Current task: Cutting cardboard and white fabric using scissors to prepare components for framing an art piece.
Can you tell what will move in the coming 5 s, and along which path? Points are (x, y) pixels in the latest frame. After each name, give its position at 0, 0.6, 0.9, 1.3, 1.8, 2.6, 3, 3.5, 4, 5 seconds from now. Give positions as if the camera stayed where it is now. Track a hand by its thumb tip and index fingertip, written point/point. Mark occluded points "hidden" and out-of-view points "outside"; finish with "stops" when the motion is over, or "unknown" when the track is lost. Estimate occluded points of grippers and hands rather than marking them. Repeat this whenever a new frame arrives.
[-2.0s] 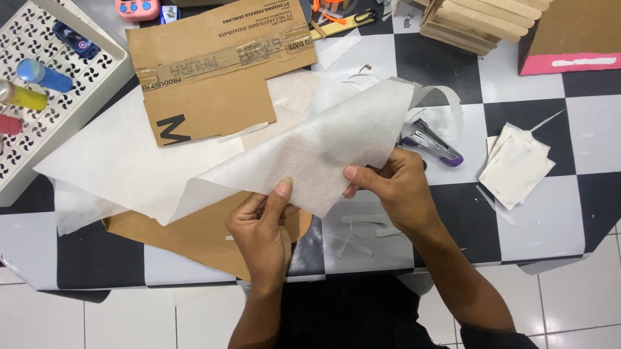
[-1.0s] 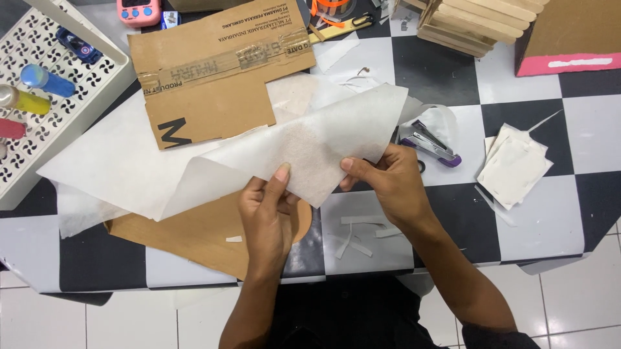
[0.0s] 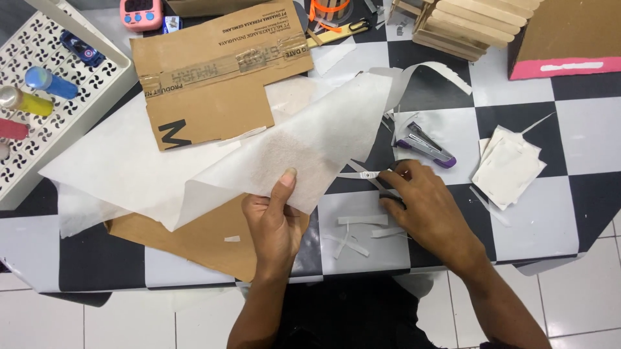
large white fabric sheet: (247, 157) (244, 158) (242, 160) (244, 160) (248, 162) (248, 162) (249, 162) (250, 163) (253, 163) (254, 168)
black-handled scissors: (378, 177) (382, 186) (387, 199) (385, 198) (377, 192) (372, 189) (371, 191) (368, 189) stops
left hand: (288, 173)/(283, 154) (279, 181)/(271, 160) (275, 183)/(271, 166) (278, 187)/(270, 167) (291, 196)/(284, 176) (294, 197)/(286, 177) (295, 197)/(287, 177) (298, 197)/(292, 177) (301, 197)/(295, 177) (322, 210)/(319, 196)
right hand: (384, 201)/(381, 176) (399, 213)/(391, 181) (411, 219)/(383, 190) (399, 238)/(375, 189) (389, 229)/(371, 183) (387, 226)/(367, 186) (386, 231)/(366, 190) (382, 229)/(364, 189) (378, 229)/(367, 191) (381, 228)/(393, 217)

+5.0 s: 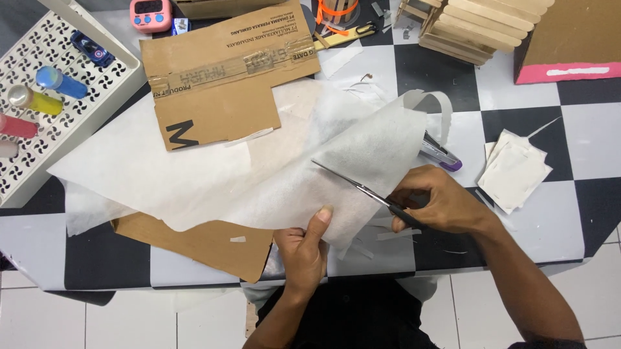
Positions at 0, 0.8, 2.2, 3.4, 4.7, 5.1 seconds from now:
large white fabric sheet: (260, 167) (259, 165) (277, 166) stops
black-handled scissors: (371, 194) (376, 186) (459, 130) (374, 233) (380, 211) (379, 210)
small brown cardboard piece: hidden hidden (405, 159) (440, 174) stops
left hand: (327, 209)/(324, 196) (325, 208)/(320, 193) (351, 176)/(342, 162) (355, 182)/(353, 174) (375, 187)/(364, 179) (374, 191)/(363, 186)
right hand: (386, 229)/(398, 217) (394, 219)/(373, 189) (426, 170)/(447, 140) (358, 265)/(361, 237) (363, 245)/(362, 222) (363, 242)/(363, 221)

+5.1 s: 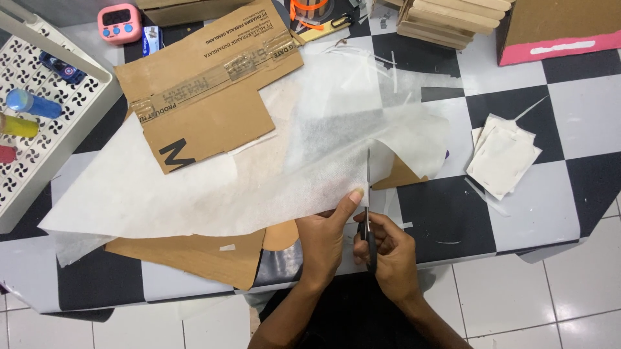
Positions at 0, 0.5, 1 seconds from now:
left hand: (359, 191)/(349, 186) (365, 195)/(353, 211) (364, 194)/(352, 212)

